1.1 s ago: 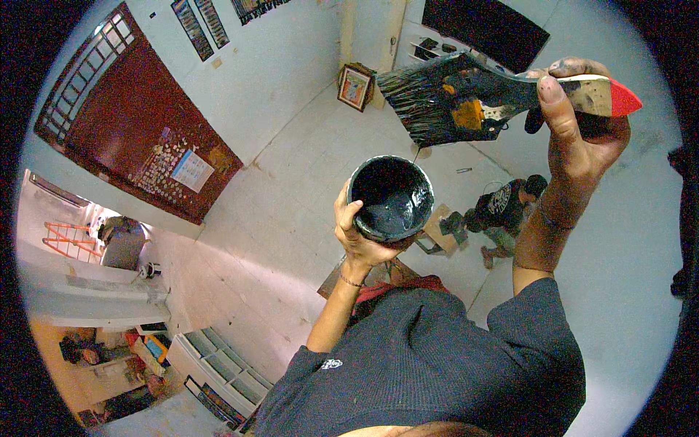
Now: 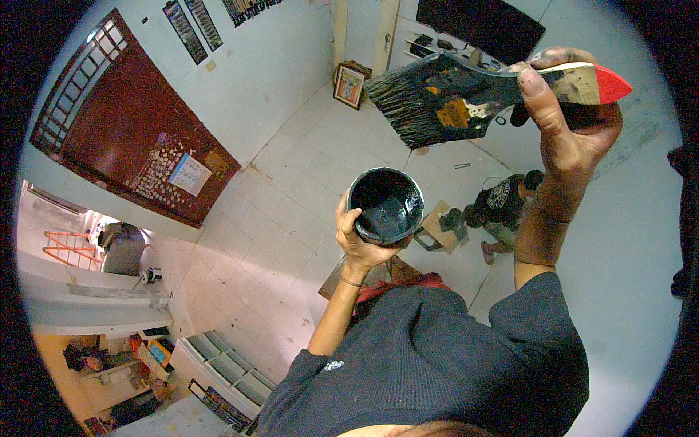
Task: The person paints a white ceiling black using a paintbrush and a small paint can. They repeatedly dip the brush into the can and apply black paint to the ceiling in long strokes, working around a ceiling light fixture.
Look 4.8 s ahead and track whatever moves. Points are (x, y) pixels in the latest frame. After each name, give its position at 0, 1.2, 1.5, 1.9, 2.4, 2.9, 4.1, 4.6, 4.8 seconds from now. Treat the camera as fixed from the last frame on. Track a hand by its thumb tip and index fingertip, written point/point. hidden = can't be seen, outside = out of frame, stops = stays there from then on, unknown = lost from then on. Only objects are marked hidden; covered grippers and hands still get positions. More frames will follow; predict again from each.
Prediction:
red-tipped paintbrush: (489, 94) (498, 97) (496, 101) (489, 113) (459, 155) (445, 168) (464, 171) (461, 195) (470, 208)
left hand: (409, 234)/(362, 209) (409, 234)/(364, 204) (410, 233)/(362, 204) (412, 235)/(360, 203) (413, 231)/(358, 202) (413, 232)/(358, 202) (421, 240)/(362, 198) (415, 244)/(358, 199) (413, 252)/(361, 210)
right hand: (529, 74)/(543, 55) (528, 78)/(549, 60) (517, 83)/(537, 63) (498, 99)/(519, 77) (464, 137)/(481, 130) (459, 133)/(475, 154) (486, 150)/(504, 163) (474, 194)/(494, 193) (473, 224)/(492, 225)

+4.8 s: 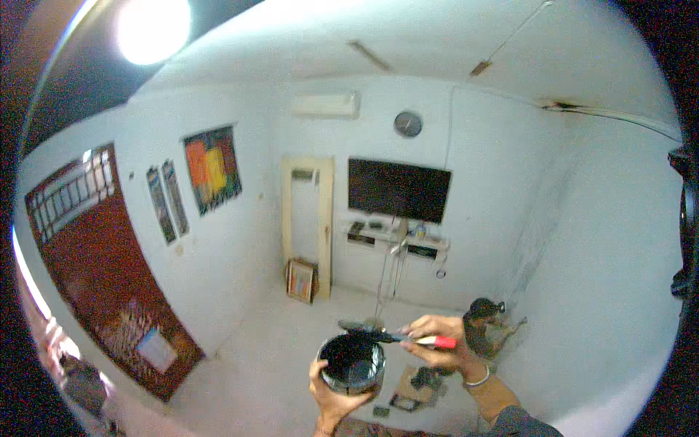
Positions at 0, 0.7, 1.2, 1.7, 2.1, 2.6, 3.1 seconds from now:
red-tipped paintbrush: (395, 336) outside (590, 39) outside (589, 26) (557, 0) (595, 24)
small black paint can: (352, 364) (356, 347) (358, 348) (332, 346) (340, 341) (356, 348) (357, 352)
left hand: (375, 386)/(327, 362) (359, 372)/(351, 346) (366, 376)/(332, 358) (334, 381)/(325, 359) (346, 366)/(324, 343) (376, 376)/(329, 353) (376, 382)/(327, 362)
right hand: (402, 346)/(412, 340) (514, 7)/(520, 4) (582, 37)/(589, 38) outside (577, 24)/(585, 26) outside (589, 23)/(596, 28)

